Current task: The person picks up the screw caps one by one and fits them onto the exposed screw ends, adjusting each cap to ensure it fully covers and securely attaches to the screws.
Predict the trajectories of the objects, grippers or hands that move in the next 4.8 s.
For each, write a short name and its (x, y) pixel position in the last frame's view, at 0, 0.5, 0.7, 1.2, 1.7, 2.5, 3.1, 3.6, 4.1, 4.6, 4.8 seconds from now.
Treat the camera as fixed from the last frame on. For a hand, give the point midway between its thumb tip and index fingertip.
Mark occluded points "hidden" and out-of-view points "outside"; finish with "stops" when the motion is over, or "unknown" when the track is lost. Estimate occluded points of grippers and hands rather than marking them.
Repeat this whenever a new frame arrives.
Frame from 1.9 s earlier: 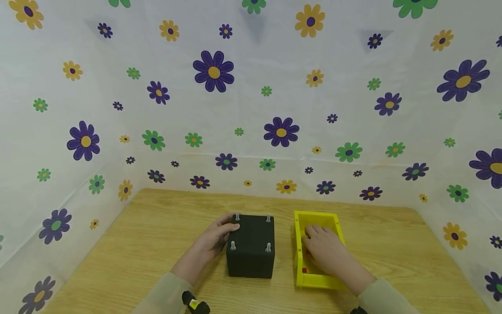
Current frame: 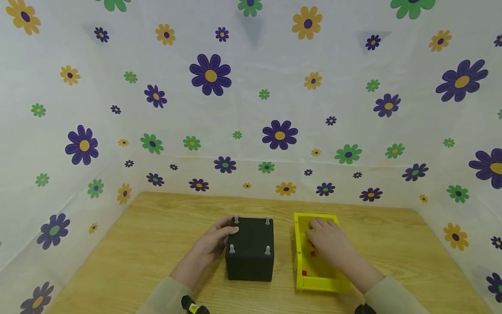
red screw cap: hidden hidden hidden hidden hidden hidden (290, 221) (281, 217) (275, 215) (272, 216) (271, 215)
right hand: (299, 237) (301, 230) (301, 229) (301, 228) (296, 222) (291, 217) (279, 212) (272, 209) (267, 208) (264, 208) (262, 208)

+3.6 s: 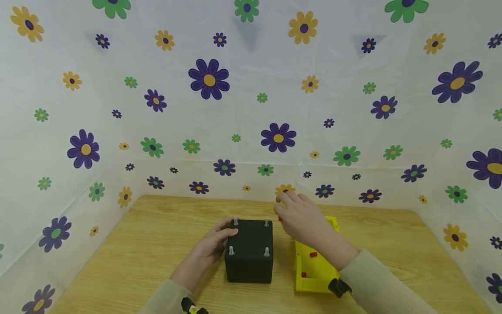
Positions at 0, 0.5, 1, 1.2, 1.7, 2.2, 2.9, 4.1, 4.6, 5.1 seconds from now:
red screw cap: (280, 219) (274, 217) (271, 218) (270, 217) (268, 218) stops
right hand: (271, 211) (266, 210) (263, 209) (262, 210) (259, 210) (260, 212) (258, 213) (259, 215) stops

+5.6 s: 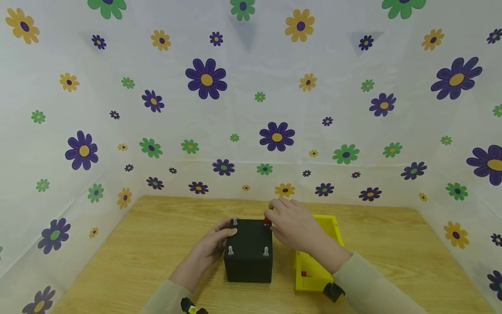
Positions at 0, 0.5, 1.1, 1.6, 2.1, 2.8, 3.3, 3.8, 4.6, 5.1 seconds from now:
right hand: (259, 218) (264, 217) (269, 217) (274, 217) (278, 218) (286, 220) (291, 223) (293, 224) (296, 231) (298, 234)

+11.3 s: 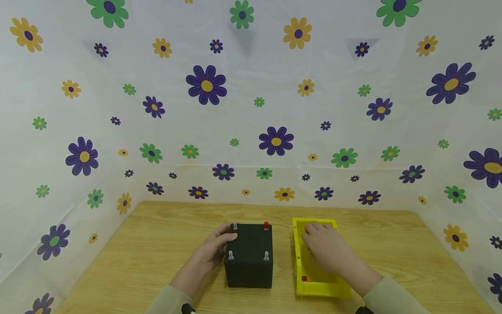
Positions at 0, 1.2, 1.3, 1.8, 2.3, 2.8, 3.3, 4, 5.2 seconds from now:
red screw cap: hidden hidden hidden (302, 243) (298, 243) (296, 242) (293, 241) (287, 241) (279, 242)
right hand: (296, 238) (294, 233) (293, 233) (292, 234) (288, 232) (285, 233) (282, 233) (277, 232) (269, 234)

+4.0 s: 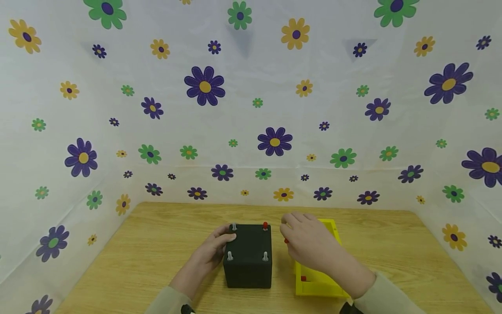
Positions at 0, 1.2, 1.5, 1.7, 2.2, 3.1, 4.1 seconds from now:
red screw cap: (286, 241) (278, 243) (276, 243) (274, 244) (270, 246) (264, 249) (260, 252)
right hand: (276, 233) (268, 235) (266, 236) (265, 237) (260, 237) (255, 242) (250, 245)

